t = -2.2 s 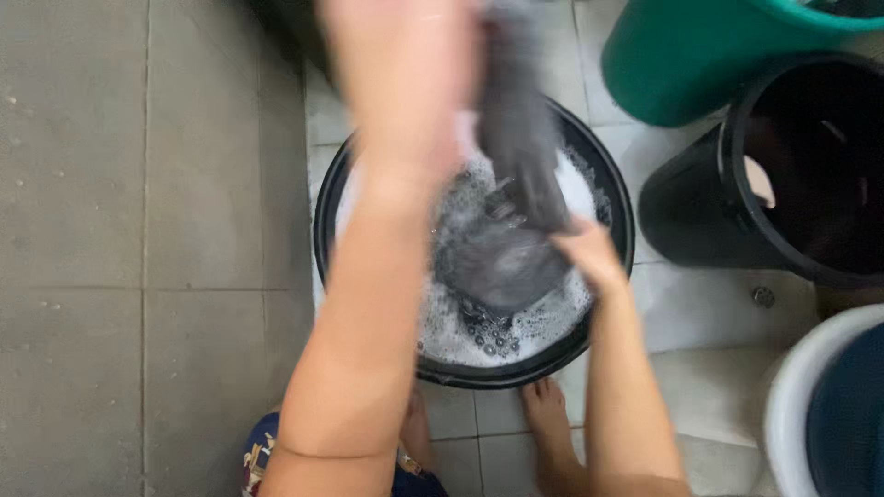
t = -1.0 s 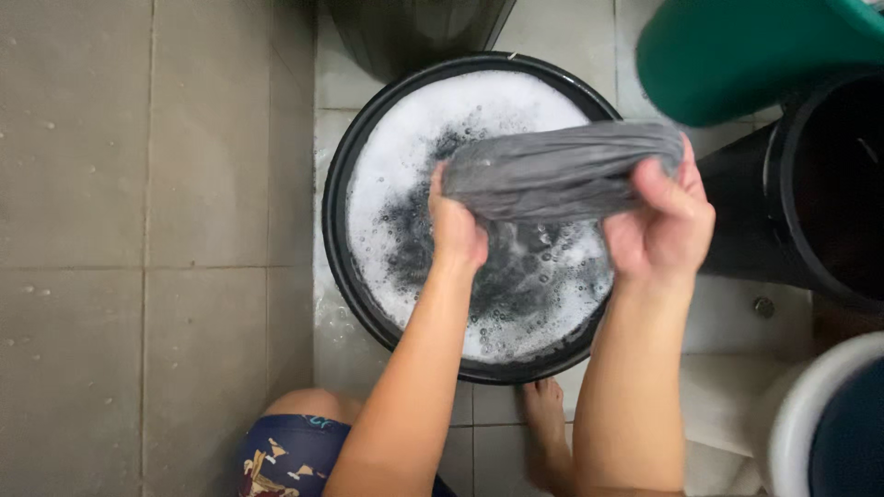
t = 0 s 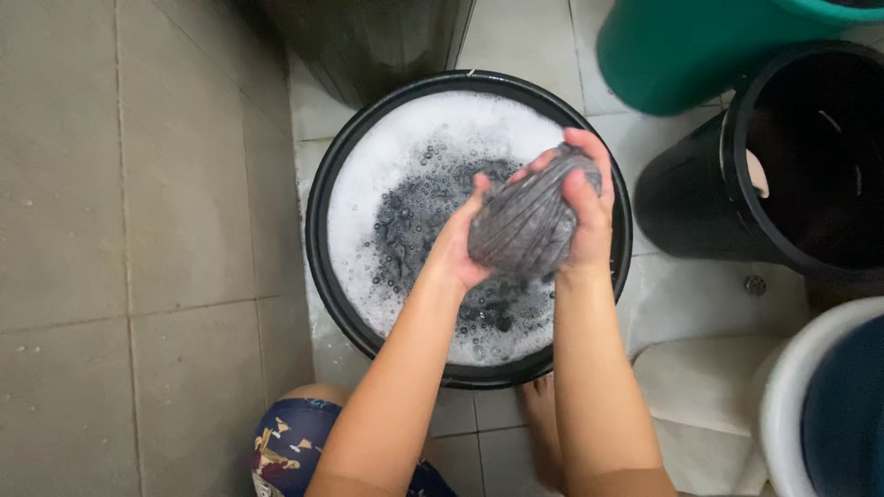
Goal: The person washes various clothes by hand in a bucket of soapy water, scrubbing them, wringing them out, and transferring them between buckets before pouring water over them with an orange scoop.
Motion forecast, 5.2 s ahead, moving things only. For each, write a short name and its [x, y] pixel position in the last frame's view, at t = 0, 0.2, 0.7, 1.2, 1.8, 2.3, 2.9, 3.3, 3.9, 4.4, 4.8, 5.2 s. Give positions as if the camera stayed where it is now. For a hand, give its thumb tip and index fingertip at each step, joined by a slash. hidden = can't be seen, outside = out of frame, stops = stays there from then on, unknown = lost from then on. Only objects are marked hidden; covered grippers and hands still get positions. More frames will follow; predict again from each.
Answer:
gray garment: [532, 217] [539, 208] [551, 245] [570, 278] [509, 210] [880, 24] [780, 37] stops
peach padded bra: [757, 173] [757, 173] [757, 173] [757, 173] [757, 173] [757, 173] [757, 173] outside [859, 127] [439, 228] [423, 251] [474, 200]
white, yellow and purple patterned cloth: hidden hidden hidden hidden hidden hidden hidden hidden hidden [636, 254] [623, 272] [720, 196]
left hand: [473, 176]/[523, 194] [506, 180]/[496, 182] [631, 325]/[625, 315] [624, 318]/[619, 301] [498, 250]/[487, 242] [626, 258]/[625, 232] [714, 246]/[728, 240] [699, 239]/[719, 230] [817, 163]/[800, 89] [432, 227]/[415, 185] [388, 282]/[373, 251] [480, 270]/[480, 246]
right hand: [580, 175]/[572, 137] [598, 162]/[577, 158] [510, 217]/[477, 204] [520, 240]/[507, 240] [510, 164]/[505, 169] outside [727, 213]/[743, 203] [693, 209]/[708, 190] outside [648, 240]/[661, 234] [614, 269]/[632, 258] [712, 181]/[735, 171]

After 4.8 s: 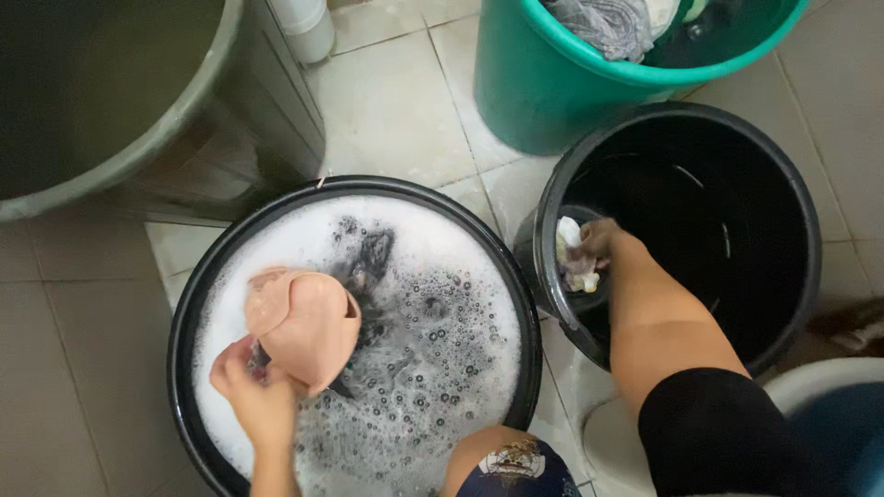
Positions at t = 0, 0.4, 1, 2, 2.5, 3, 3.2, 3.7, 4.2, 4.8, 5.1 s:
peach padded bra: [304, 326] [303, 296] [105, 321] stops
white, yellow and purple patterned cloth: [576, 255] [647, 177] [355, 280] [335, 293] [352, 304] [367, 313] [367, 313] [380, 313] [382, 310] [425, 323] [400, 309]
black sock: hidden hidden [398, 247] [389, 219] [345, 268] [359, 251] [354, 257] [371, 222] [394, 174] outside hidden
left hand: [276, 365]/[251, 338] [387, 316]/[383, 290] [325, 289]/[314, 259] [310, 282]/[294, 247] [330, 251]/[347, 243] [290, 241]/[328, 249] [356, 250]/[337, 248] [332, 284]/[333, 265] [341, 283]/[347, 271] [373, 285]/[375, 273] [320, 288]/[319, 275]
right hand: [566, 253]/[588, 234] [639, 157]/[668, 136] [393, 248]/[376, 218] [385, 227]/[394, 202] [317, 260]/[330, 252] [367, 200]/[375, 202] [353, 254]/[357, 227] [383, 224]/[360, 200] [380, 138]/[392, 164] outside [520, 48]/[501, 20]

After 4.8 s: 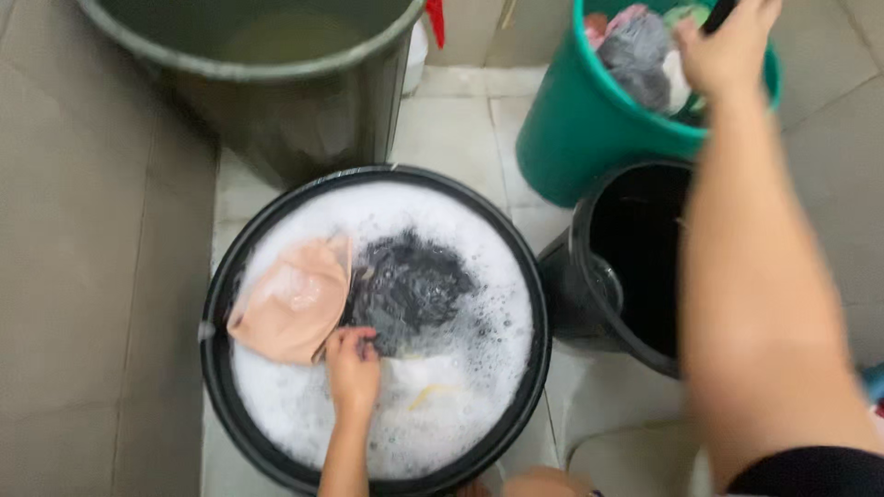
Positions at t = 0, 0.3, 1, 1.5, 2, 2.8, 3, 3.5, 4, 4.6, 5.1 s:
white, yellow and purple patterned cloth: [412, 384] [389, 371] [377, 332] [388, 326] [396, 255] [356, 328] [329, 337] [355, 321] [322, 353] [315, 318] [313, 334]
left hand: [366, 347]/[369, 334] [317, 350]/[318, 338] [292, 314]/[292, 313] [350, 314]/[342, 305] [367, 258]/[371, 228] [312, 295]/[336, 293] [324, 293]/[331, 305] [312, 339]/[306, 329] [317, 322]/[333, 313] [309, 331]/[287, 325] [311, 315]/[305, 299]
right hand: [716, 43]/[740, 4] [499, 157]/[485, 143] [415, 307]/[396, 288] [415, 292]/[403, 280] [389, 275]/[378, 239] [324, 329]/[334, 315] [310, 344]/[327, 340] [377, 307]/[385, 289] [296, 381]/[298, 354] [343, 315]/[343, 304] [291, 367]/[302, 361]

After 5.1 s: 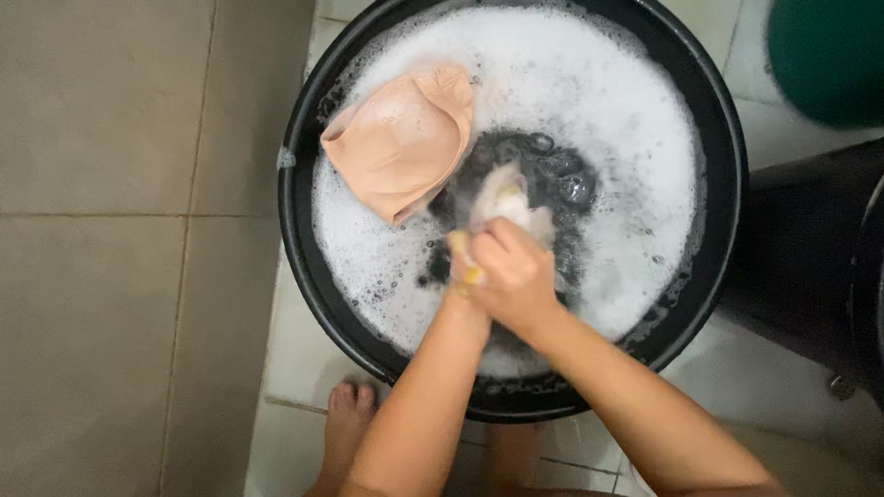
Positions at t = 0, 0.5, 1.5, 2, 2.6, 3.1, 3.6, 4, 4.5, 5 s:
peach padded bra: [398, 142] [398, 142] [398, 142] [398, 142] [398, 142] [540, 172] [509, 247] [530, 266] [559, 304] [542, 245]
white, yellow and purple patterned cloth: [500, 221] [509, 208] [492, 243] [513, 215] [530, 230] hidden hidden hidden hidden hidden
left hand: [514, 205]/[509, 180] [497, 241]/[479, 198] [489, 180]/[512, 177] [499, 170]/[526, 171] [507, 199]/[508, 195] [537, 204]/[531, 183] [521, 247]/[532, 226] [516, 252]/[490, 238] [518, 177]/[494, 158] [545, 223]/[519, 172]
right hand: [471, 252]/[486, 251] [512, 219]/[525, 171] [461, 233]/[479, 226] [479, 190]/[486, 155] [528, 161]/[525, 166] unknown

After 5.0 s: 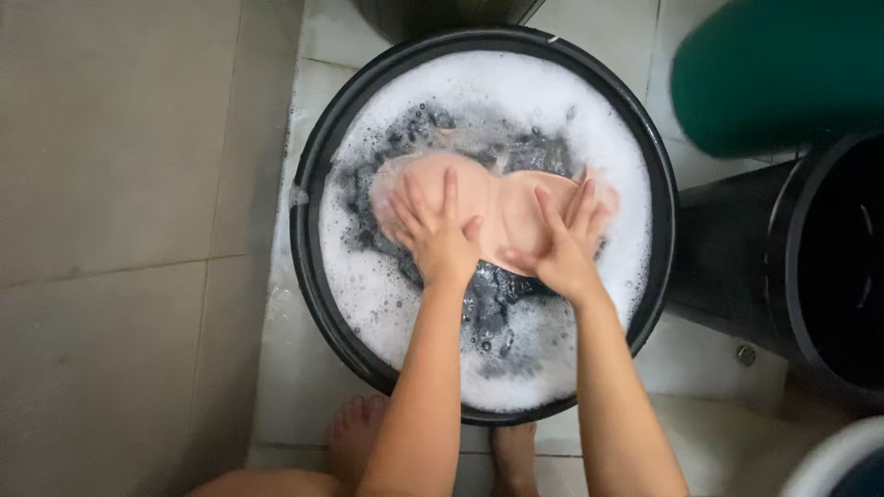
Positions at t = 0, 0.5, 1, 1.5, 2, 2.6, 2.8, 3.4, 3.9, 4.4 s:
peach padded bra: [490, 214] [489, 205] [540, 198] [501, 216] [489, 204] [527, 213] [525, 217] [504, 250] [532, 215] [509, 221]
left hand: [473, 219]/[444, 170] [480, 202]/[457, 166] [512, 176]/[524, 181] [473, 205]/[443, 177] [472, 225]/[450, 176] [485, 190]/[507, 189] [490, 203]/[503, 208] [475, 242]/[482, 235] [492, 198]/[526, 214] [486, 227]/[467, 203]
right hand: [513, 256]/[542, 196] [499, 236]/[503, 218] [517, 216]/[541, 197] [517, 263]/[558, 216] [486, 255]/[512, 221] [484, 224]/[504, 223] [509, 229]/[510, 233] [492, 259]/[503, 246] [495, 236]/[503, 242] [484, 271]/[505, 228]

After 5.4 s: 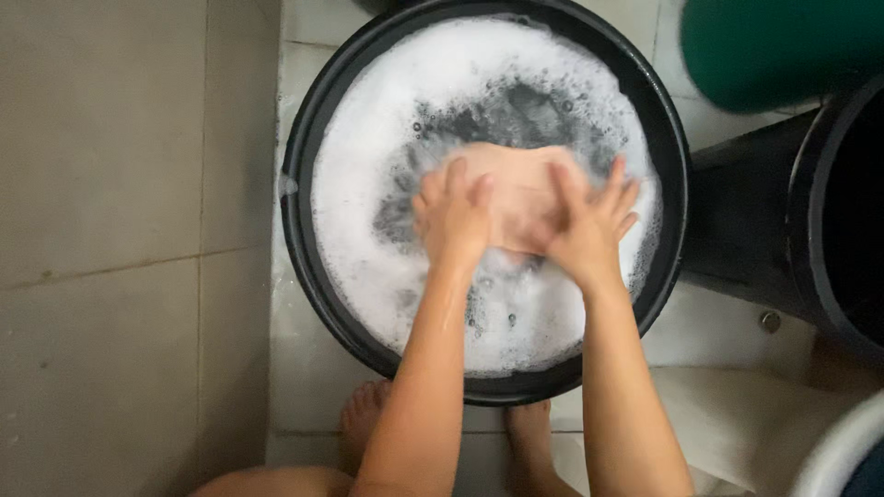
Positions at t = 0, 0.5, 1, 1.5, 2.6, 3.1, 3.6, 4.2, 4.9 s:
peach padded bra: [514, 193] [515, 195] [561, 206] [471, 203] [575, 203] [608, 225] [623, 238] [621, 216] [696, 188]
left hand: [495, 187]/[471, 173] [492, 190]/[475, 176] [492, 163]/[508, 143] [461, 208]/[459, 200] [543, 167]/[584, 151] [583, 176]/[571, 145] [572, 164]/[574, 147] [629, 181]/[615, 152] [668, 195]/[606, 156]
right hand: [529, 235]/[550, 183] [538, 212]/[530, 193] [626, 198]/[599, 168] [484, 239]/[506, 199] [567, 276]/[595, 223] [656, 293]/[693, 190] [639, 238]/[691, 198] [689, 173]/[651, 167] [800, 132]/[783, 124]

